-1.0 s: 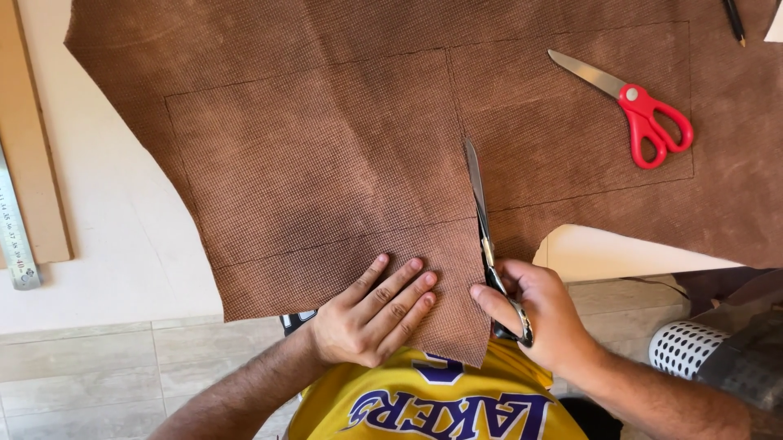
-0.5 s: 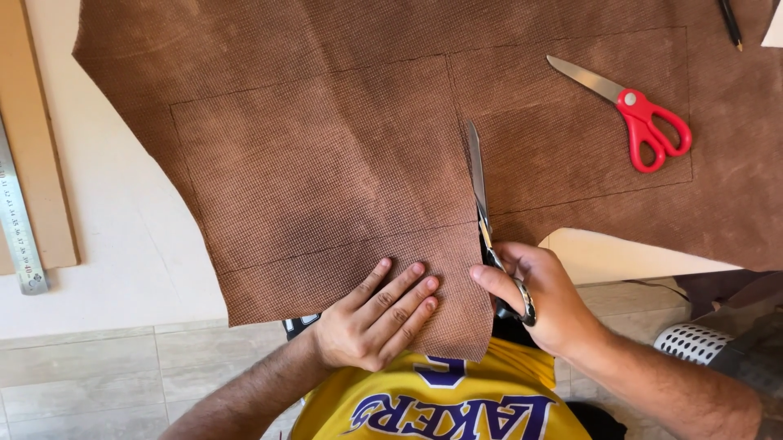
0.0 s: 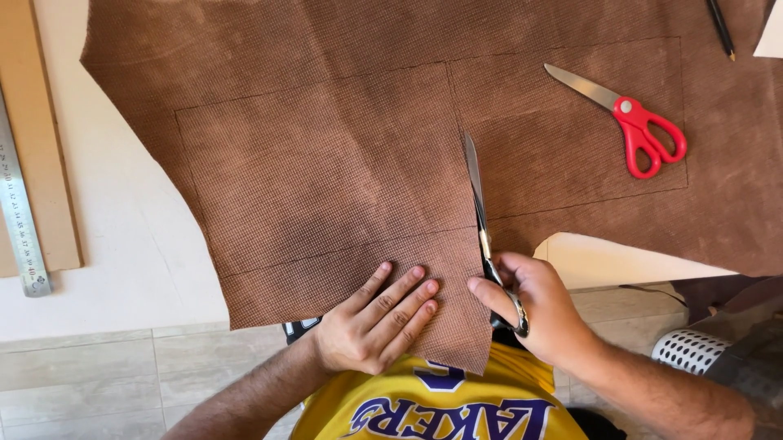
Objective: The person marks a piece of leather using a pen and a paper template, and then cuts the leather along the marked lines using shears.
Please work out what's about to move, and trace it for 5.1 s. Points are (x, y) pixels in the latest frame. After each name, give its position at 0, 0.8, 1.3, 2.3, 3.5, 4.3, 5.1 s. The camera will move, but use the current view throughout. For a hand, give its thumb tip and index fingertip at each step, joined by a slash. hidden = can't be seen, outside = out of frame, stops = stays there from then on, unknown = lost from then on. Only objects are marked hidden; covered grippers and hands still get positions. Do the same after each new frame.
large metal shears with black handles: (485, 244) (484, 226) (481, 200) (478, 181) (476, 160) (471, 138) (472, 123)
right hand: (470, 283)/(476, 292) (470, 260)/(484, 278) (468, 233)/(480, 251) (463, 214)/(476, 237) (458, 195)/(483, 219) (456, 175)/(472, 199) (455, 155)/(471, 183)

